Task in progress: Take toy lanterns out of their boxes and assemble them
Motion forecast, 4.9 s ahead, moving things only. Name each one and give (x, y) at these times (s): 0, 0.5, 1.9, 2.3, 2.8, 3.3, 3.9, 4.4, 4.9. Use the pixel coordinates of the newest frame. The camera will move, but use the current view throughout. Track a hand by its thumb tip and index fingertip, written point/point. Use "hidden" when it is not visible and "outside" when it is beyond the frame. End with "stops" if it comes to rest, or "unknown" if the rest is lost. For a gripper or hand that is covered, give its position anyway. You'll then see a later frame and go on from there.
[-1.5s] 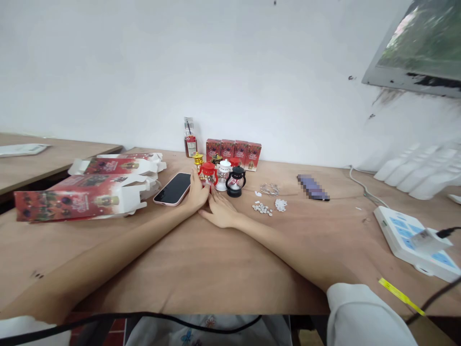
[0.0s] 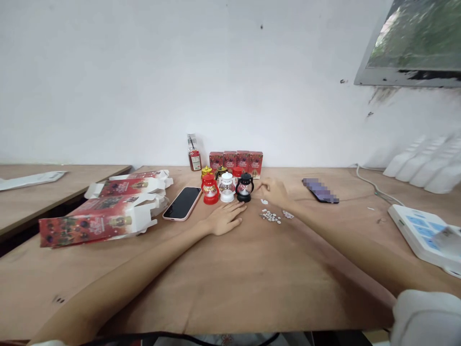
red printed lantern box: (256, 163) (255, 163) (239, 222) (240, 225) (220, 216) (219, 217) (226, 222) (229, 224) (232, 222)
left hand: (242, 220)/(246, 207) (244, 220)/(245, 204) (223, 228)/(229, 212) (224, 227)/(227, 218) (208, 205)/(217, 202) (207, 202)/(217, 202) (211, 211)/(220, 202) (214, 224)/(224, 204) (218, 220)/(223, 209)
right hand: (263, 185)/(256, 187) (252, 164)/(254, 152) (261, 216)/(256, 203) (266, 211)/(255, 200) (262, 217)/(250, 207) (250, 228)/(245, 235) (248, 232)/(244, 227) (253, 226)/(246, 229) (257, 219)/(255, 224)

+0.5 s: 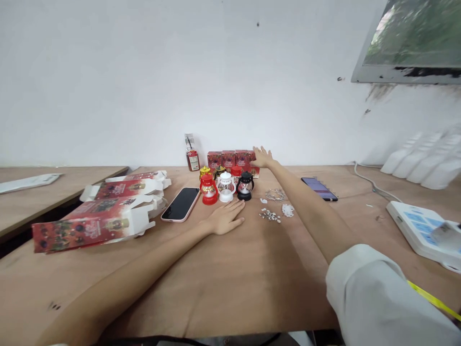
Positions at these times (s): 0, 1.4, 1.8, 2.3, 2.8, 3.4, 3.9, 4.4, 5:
red printed lantern box: (254, 163) (239, 223) (239, 226) (219, 218) (219, 218) (226, 223) (228, 225) (232, 224) (221, 212)
left hand: (244, 220)/(245, 204) (222, 230)/(229, 213) (224, 229)/(227, 220) (207, 206)/(217, 204) (206, 204)/(216, 203) (210, 213)/(219, 203) (214, 226)/(223, 205) (217, 222)/(222, 211) (209, 208)/(218, 203)
right hand: (250, 164)/(253, 152) (260, 217)/(255, 204) (265, 211)/(255, 201) (262, 218)/(249, 208) (250, 229)/(245, 237) (247, 233)/(244, 228) (253, 227)/(246, 230) (256, 220)/(255, 225) (279, 204)/(276, 207)

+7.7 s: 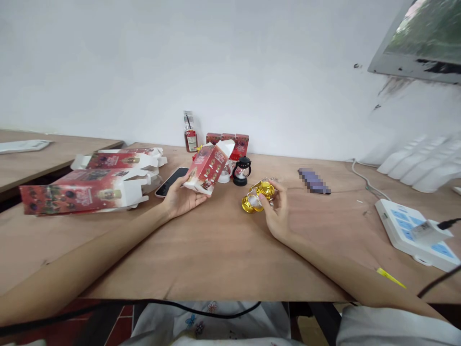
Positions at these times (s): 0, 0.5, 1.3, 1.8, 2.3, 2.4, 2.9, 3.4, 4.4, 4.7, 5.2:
red printed lantern box: (207, 168) (199, 172) (209, 187) (212, 190) (207, 183) (208, 185) (206, 185) (206, 185) (209, 185) stops
gold toy lantern: (258, 197) (247, 194) (245, 185) stops
left hand: (191, 176)/(205, 179) (197, 192)/(210, 179) (217, 213)/(219, 197) (217, 216)/(220, 196) (212, 202)/(215, 192) (211, 206)/(216, 194) (213, 213)/(220, 199) (212, 214)/(219, 196) (205, 188)/(214, 187) (206, 182)/(209, 179) (210, 188)/(210, 179)
right hand: (261, 196)/(268, 181) (253, 203)/(256, 196) (242, 220)/(234, 209) (240, 225)/(235, 218) (238, 230)/(231, 215) (238, 228)/(230, 211) (236, 231)/(229, 223) (241, 222)/(232, 201) (240, 223)/(232, 214) (244, 216)/(239, 195) (246, 217)/(242, 198)

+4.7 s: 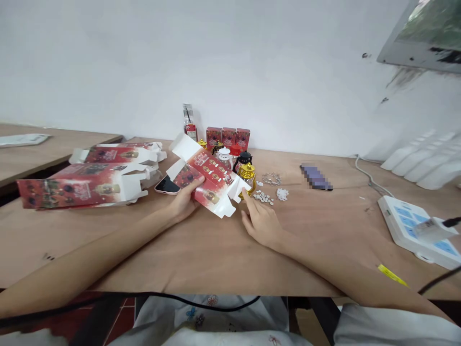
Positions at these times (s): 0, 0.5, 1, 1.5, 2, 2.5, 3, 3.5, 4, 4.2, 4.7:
red printed lantern box: (208, 179) (210, 182) (214, 194) (203, 169) (181, 160) (155, 148) (126, 136) stops
gold toy lantern: (246, 179) (246, 179) (246, 179) (246, 179) (246, 179) (246, 179) (246, 179) (246, 181) (235, 185) (233, 186) (236, 190)
thin wire lantern handle: hidden hidden hidden hidden hidden hidden hidden hidden hidden (248, 190) (264, 190)
left hand: (206, 177)/(209, 174) (210, 183)/(210, 174) (213, 206)/(222, 193) (203, 168)/(202, 164) unknown
right hand: (245, 212)/(240, 191) (246, 212)/(242, 194) (242, 219)/(235, 195) (248, 209)/(244, 187) (246, 214)/(240, 195) (244, 218)/(236, 201) (250, 211)/(245, 193) (253, 204)/(253, 180) (247, 209)/(241, 198) (249, 202)/(248, 201) (269, 185)/(265, 194)

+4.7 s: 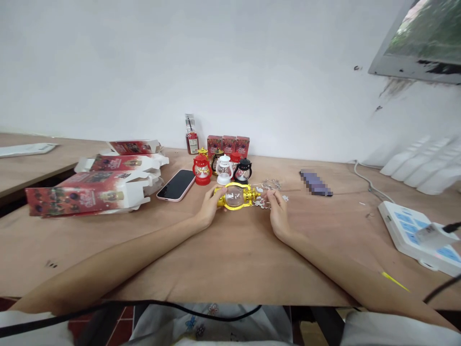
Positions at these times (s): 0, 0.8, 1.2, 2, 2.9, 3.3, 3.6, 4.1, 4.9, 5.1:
gold toy lantern: (236, 197) (237, 200) (233, 194) (232, 189) (229, 185) (234, 206) (235, 206) (235, 208) (233, 202) (232, 202)
thin wire lantern handle: (264, 196) (261, 200) (261, 195) (282, 184) hidden hidden hidden hidden hidden hidden
small white battery cover: hidden hidden hidden hidden (233, 188) (241, 209) (241, 209) (241, 210) (238, 203) (238, 203)
left hand: (229, 188)/(227, 192) (230, 189)/(227, 195) (224, 185)/(225, 191) (221, 183)/(222, 187) (238, 194)/(235, 174) (243, 213)/(246, 196) (243, 215)/(245, 197) (244, 216)/(245, 200) (238, 211)/(240, 193) (238, 211)/(240, 194)
right hand: (268, 191)/(265, 200) (261, 195)/(259, 205) (265, 192)/(260, 198) (284, 180)/(283, 182) (269, 191)/(267, 181) (245, 212)/(243, 205) (245, 212)/(244, 206) (243, 213)/(242, 213) (266, 186)/(265, 188) (264, 186)/(260, 181)

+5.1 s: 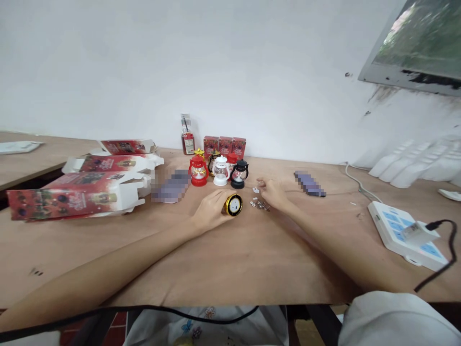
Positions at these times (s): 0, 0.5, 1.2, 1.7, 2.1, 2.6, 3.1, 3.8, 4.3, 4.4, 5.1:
small white battery cover: (235, 205) (235, 208) (236, 212) (236, 213) (258, 194) hidden hidden hidden hidden hidden hidden
right hand: (261, 187)/(256, 183) (244, 212)/(237, 206) (243, 210)/(238, 211) (238, 209)/(240, 214) (262, 191)/(262, 195) (275, 195)/(271, 193) (261, 195)/(256, 190) (237, 214)/(235, 215) stops

